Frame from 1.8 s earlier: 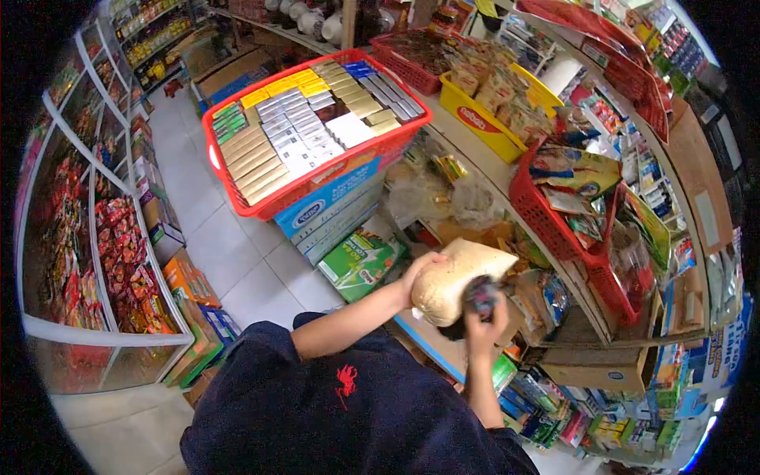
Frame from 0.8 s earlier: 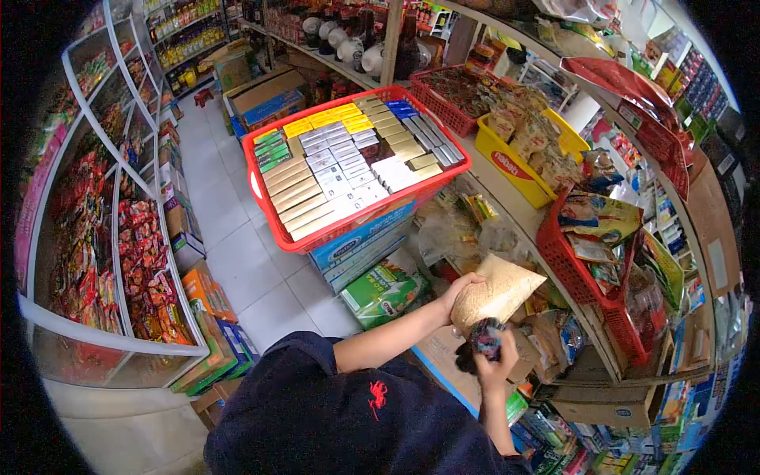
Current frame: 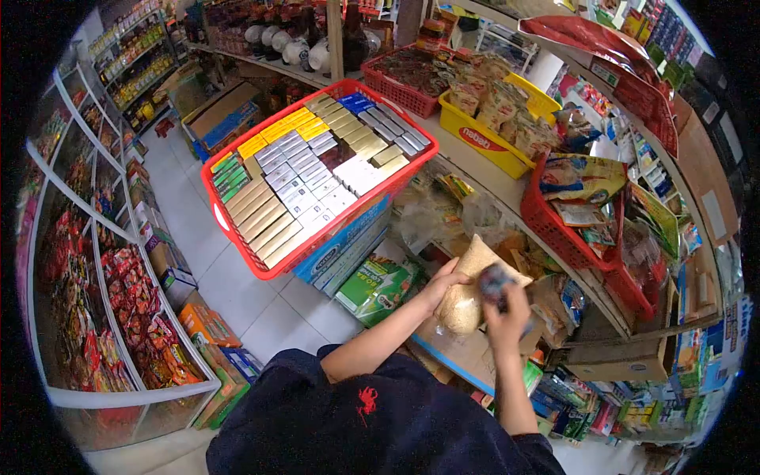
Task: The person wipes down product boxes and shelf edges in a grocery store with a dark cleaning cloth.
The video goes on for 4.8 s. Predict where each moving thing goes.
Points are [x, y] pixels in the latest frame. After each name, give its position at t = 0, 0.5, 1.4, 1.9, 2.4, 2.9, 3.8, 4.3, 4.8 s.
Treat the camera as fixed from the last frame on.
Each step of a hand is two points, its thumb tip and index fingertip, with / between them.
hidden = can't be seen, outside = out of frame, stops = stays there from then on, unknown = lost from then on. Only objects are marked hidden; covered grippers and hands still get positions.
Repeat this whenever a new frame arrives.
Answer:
dark patterned cleaning cloth: [494, 285] [496, 295] [541, 304] [549, 313] [542, 312] [512, 315] [527, 294] [520, 318] [506, 384]
clear bag of pale yellow grains: [473, 285] [481, 288] [498, 314] [511, 319] [523, 325] [510, 326] [508, 335] [510, 316] [501, 315]
left hand: [467, 279]/[476, 261] [475, 287]/[484, 270] [479, 292]/[496, 302] [489, 297]/[501, 306] [505, 318]/[507, 295] [498, 319]/[502, 296] [493, 329]/[496, 306] [490, 300]/[494, 292] [481, 296]/[481, 301]
right hand: [487, 300]/[499, 285] [489, 313]/[501, 299] [530, 308]/[536, 303] [532, 315]/[539, 311] [533, 322]/[547, 318] [501, 330]/[519, 315] [520, 311]/[530, 299] [510, 332]/[518, 324] [511, 378]/[514, 374]

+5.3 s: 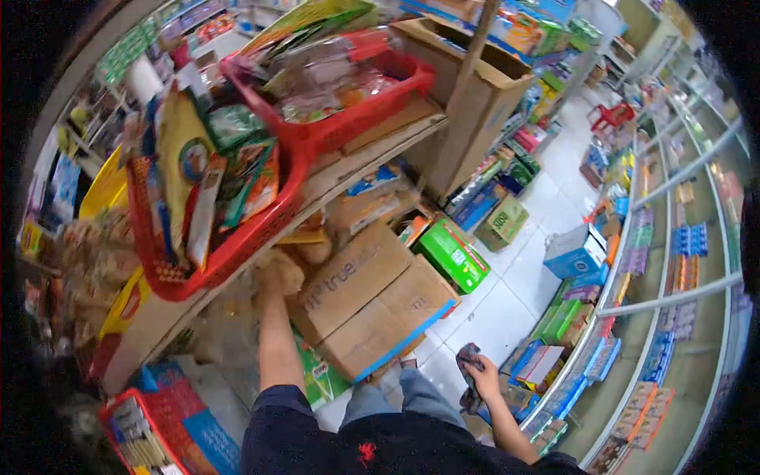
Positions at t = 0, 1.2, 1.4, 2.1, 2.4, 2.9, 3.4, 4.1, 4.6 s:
dark patterned cleaning cloth: [470, 370] [482, 397] [526, 408] [612, 333] [648, 355] [638, 382] [641, 382] [666, 312] [666, 311]
clear bag of pale yellow grains: [283, 272] [346, 331] [346, 331] hidden hidden hidden hidden hidden hidden
left hand: [292, 250]/[282, 250] [475, 412]/[481, 381] [538, 429]/[545, 397] [625, 323]/[619, 331] [661, 360]/[655, 363] [642, 393]/[655, 395] [644, 392]/[655, 393] [672, 316]/[678, 318] [671, 317]/[677, 320]
right hand: [465, 365]/[470, 361] [497, 402]/[496, 390] [518, 406]/[515, 399] [662, 405]/[664, 404] [652, 421]/[660, 424] [662, 423]/[666, 428] [648, 416]/[647, 419] [689, 311]/[692, 318] [686, 328]/[689, 335]

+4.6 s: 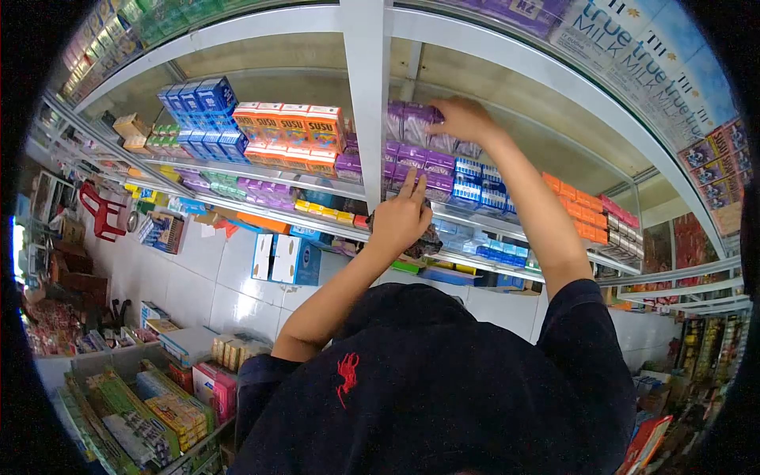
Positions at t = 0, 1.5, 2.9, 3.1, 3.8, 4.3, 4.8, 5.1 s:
dark patterned cleaning cloth: [423, 241] [286, 226] [258, 200] [256, 210] [258, 213] [257, 215] [252, 235] [250, 246]
purple milk carton multipack: [430, 128] [366, 131] stops
orange and white SUSU carton multipack: [287, 123] [287, 123] [303, 104] [302, 107] stops
blue and white Vinamilk carton multipack: [197, 102] [197, 102] [197, 102] [197, 102] [201, 90] [210, 101] [222, 109] [215, 107]
left hand: [424, 209]/[422, 178] [281, 201]/[286, 188] [264, 181]/[256, 148] [262, 182]/[254, 147] [262, 184]/[256, 152] [262, 183]/[254, 149] [263, 184]/[249, 145] [238, 225]/[237, 210]
right hand: [427, 132]/[431, 104] [407, 261]/[413, 253] [298, 109]/[308, 92] [288, 101]/[300, 96] [199, 93]/[212, 65] [205, 106]/[221, 87] [218, 110]/[236, 95] [213, 112]/[226, 101]

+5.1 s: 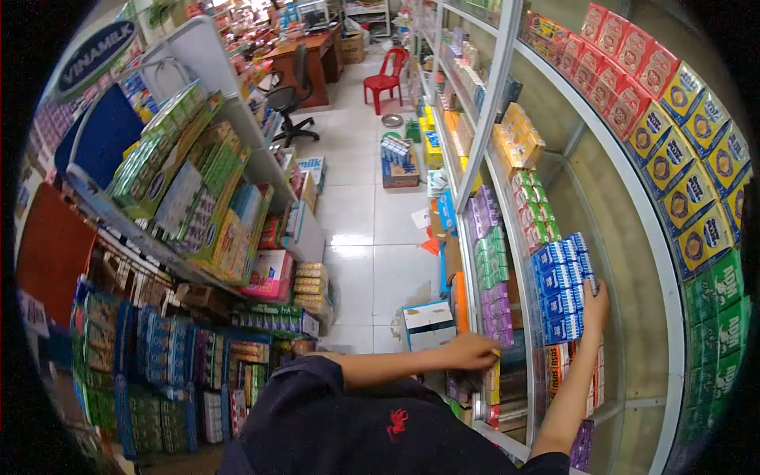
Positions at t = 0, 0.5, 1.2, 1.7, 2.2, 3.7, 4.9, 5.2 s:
dark patterned cleaning cloth: [473, 378] [370, 382] [312, 264] [334, 210] [430, 150] [462, 139] [448, 90] [449, 90]
dark blue milk carton multipack: [511, 93] [511, 93] [511, 93] [511, 93] [511, 93] [511, 93] [508, 73] [508, 96]
left hand: [490, 360]/[501, 349] [370, 358]/[360, 359] [312, 247]/[312, 242] [339, 195]/[342, 190] [443, 141]/[453, 135] [479, 137]/[490, 136] [464, 90]/[478, 82] [464, 91]/[478, 82]
right hand: [586, 281]/[593, 282] [519, 300]/[524, 289] [433, 194]/[439, 189] [482, 128]/[485, 124] [517, 131]/[534, 126] [522, 140]/[529, 140] [505, 70]/[514, 58] [505, 94]/[517, 88]

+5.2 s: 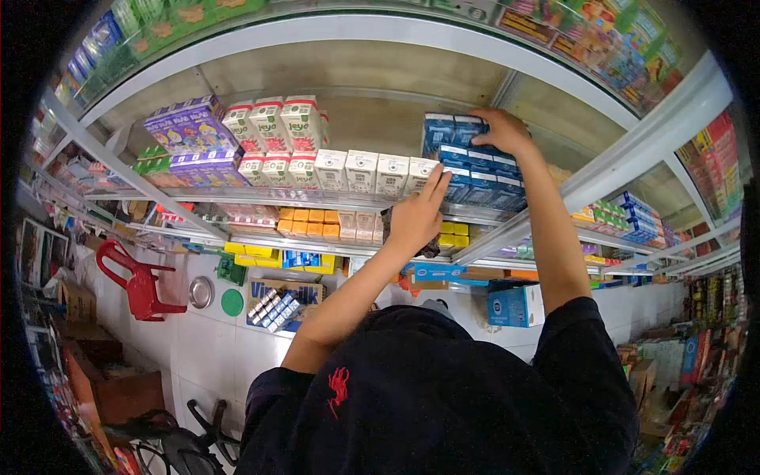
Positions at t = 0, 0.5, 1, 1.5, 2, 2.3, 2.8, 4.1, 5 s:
dark patterned cleaning cloth: [425, 246] [427, 247] [327, 230] [328, 228] [321, 230] [321, 226] [322, 229] [240, 219] [225, 214]
white and red drink carton multipack: [272, 123] [272, 123] [266, 126] [303, 83] [287, 97] [292, 104] stops
purple Nuvi carton multipack: [190, 126] [190, 126] [190, 126] [190, 126] [190, 126] [190, 126] [190, 126] [186, 129] [205, 112]
left hand: [432, 212]/[447, 175] [432, 214]/[443, 174] [316, 196]/[292, 159] [316, 192]/[291, 157] [310, 192]/[290, 157] [313, 192]/[292, 157] [313, 196]/[293, 157] [230, 189]/[199, 162] [220, 187]/[199, 162]
right hand: [476, 141]/[470, 110] [458, 133]/[454, 121] [265, 139]/[263, 104] [295, 86]/[298, 52] [273, 107]/[286, 85] [276, 104]/[287, 99] [278, 103]/[286, 101] [186, 130]/[186, 108] [203, 114]/[205, 97]

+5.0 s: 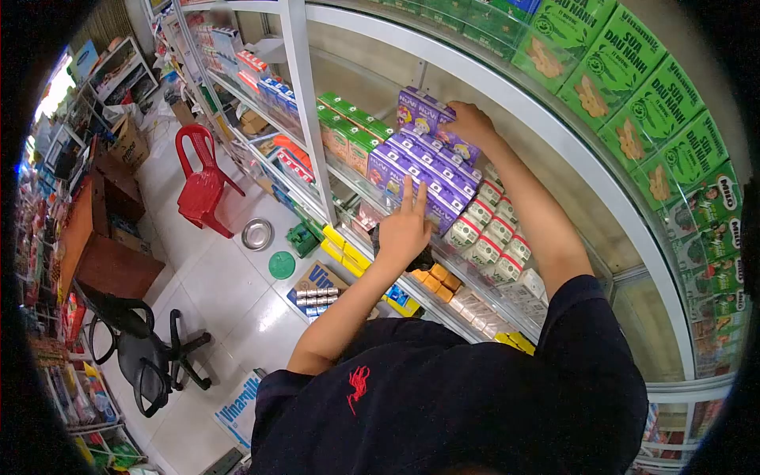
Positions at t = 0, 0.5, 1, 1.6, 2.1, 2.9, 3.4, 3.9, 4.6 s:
dark patterned cleaning cloth: [417, 258] [420, 258] [440, 259] [541, 402] outside outside outside outside outside
purple Nuvi carton multipack: [438, 126] [442, 141] [457, 142] [465, 156] [465, 156] hidden hidden hidden hidden
left hand: [424, 225]/[421, 184] [427, 224]/[422, 184] [431, 222]/[429, 187] [561, 382]/[562, 381] outside outside outside outside outside
right hand: [441, 130]/[447, 112] [445, 144]/[454, 134] [453, 183]/[460, 158] [527, 407]/[552, 388] outside outside outside outside outside

